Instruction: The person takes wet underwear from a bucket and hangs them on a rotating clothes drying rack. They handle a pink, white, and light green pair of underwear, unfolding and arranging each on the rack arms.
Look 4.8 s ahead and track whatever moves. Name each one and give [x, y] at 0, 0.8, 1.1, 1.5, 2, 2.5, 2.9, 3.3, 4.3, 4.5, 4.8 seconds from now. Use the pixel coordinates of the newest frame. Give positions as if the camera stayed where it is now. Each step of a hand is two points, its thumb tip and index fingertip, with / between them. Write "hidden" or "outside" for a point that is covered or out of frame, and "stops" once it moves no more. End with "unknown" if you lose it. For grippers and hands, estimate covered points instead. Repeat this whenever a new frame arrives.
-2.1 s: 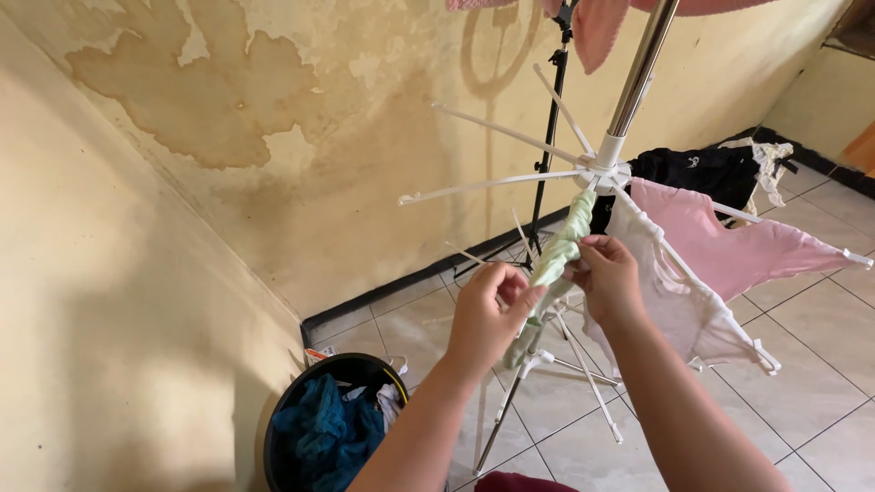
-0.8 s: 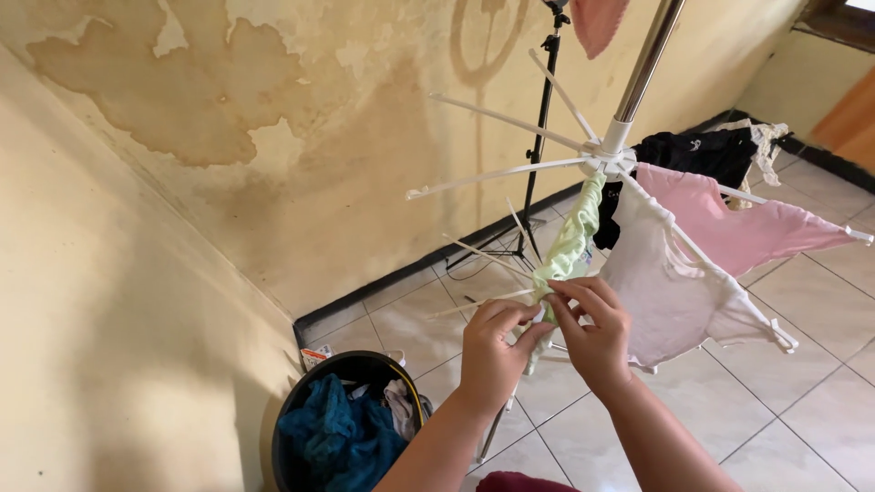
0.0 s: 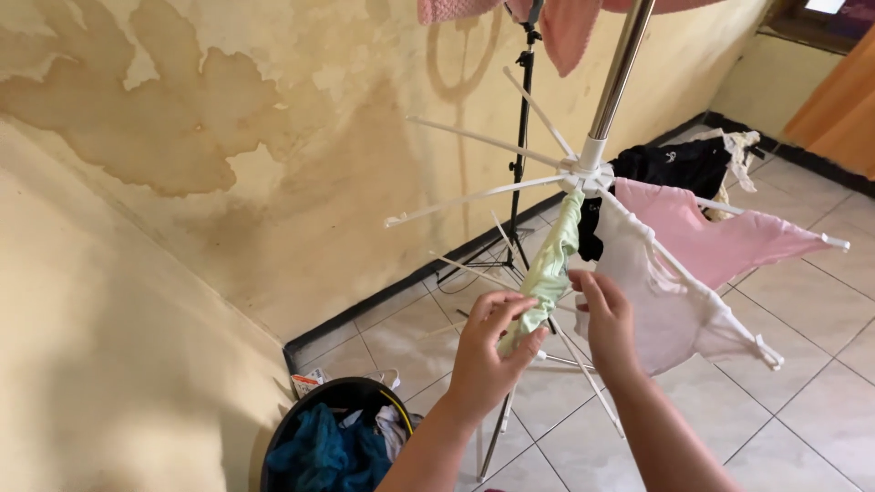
light green underwear: [548, 273] [547, 281] [528, 327] [546, 295] [552, 297] [556, 307] [554, 304] [561, 307] [559, 307] [560, 305] [566, 310]
left hand: [544, 330]/[536, 301] [546, 256]/[541, 254] [570, 253]/[592, 236] [550, 229]/[562, 237] [565, 227]/[571, 244] [574, 227]/[570, 247] [577, 224]/[585, 232] [562, 232]/[568, 250] [563, 227]/[598, 232] [561, 229]/[576, 250] [574, 226]/[581, 247]
right hand: [585, 280]/[566, 276] [558, 259]/[569, 258] [554, 257]/[563, 250] [581, 256]/[589, 254] [590, 245]/[588, 238] [586, 243]/[583, 236] [584, 244]/[581, 242] [589, 244]/[584, 243] [593, 244]/[588, 243] [597, 242]/[586, 243] [603, 235]/[593, 239]

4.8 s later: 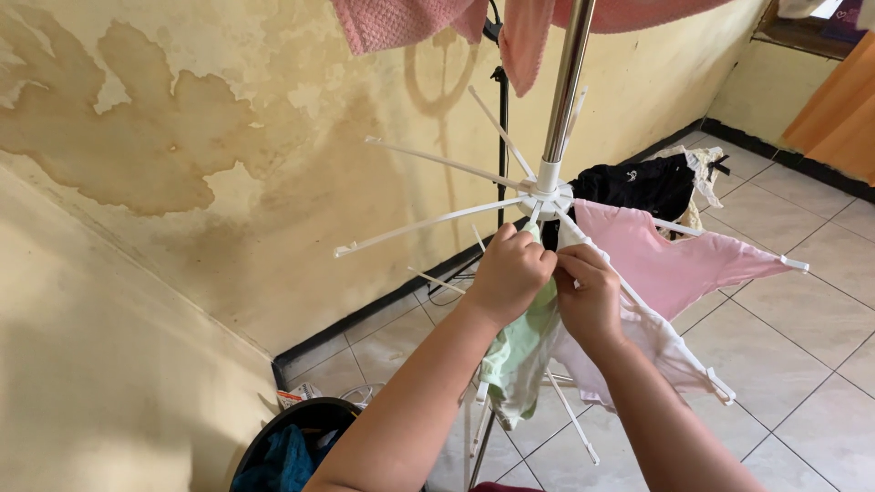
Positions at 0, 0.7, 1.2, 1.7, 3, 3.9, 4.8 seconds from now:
light green underwear: [521, 339] [505, 335] [519, 287] [501, 301] [516, 332] [595, 282] hidden
rotating clothes drying rack: [547, 198] [547, 198] [547, 198] [547, 198] [534, 200] [558, 188] [503, 320]
left hand: [527, 252]/[532, 275] [505, 281]/[515, 264] [497, 350]/[493, 335] [493, 373]/[483, 363] [399, 369]/[396, 357] [415, 392]/[416, 384] outside
right hand: [559, 261]/[548, 265] [552, 254]/[541, 257] [548, 220]/[546, 222] [489, 314]/[486, 323] [531, 371]/[543, 375] [594, 327]/[634, 294] [381, 471]/[381, 460]

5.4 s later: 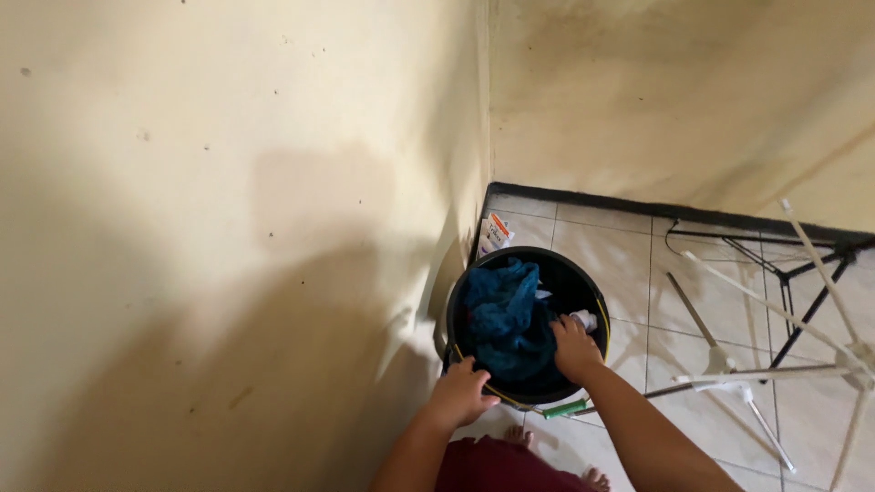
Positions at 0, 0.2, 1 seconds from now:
pale lilac-white garment: [582, 323] [568, 357] [567, 331]
left hand: [499, 398]/[487, 379] [486, 379]/[475, 354] [496, 351]/[489, 332]
right hand: [556, 341]/[549, 322] [556, 321]/[547, 301] [547, 306]/[553, 298]

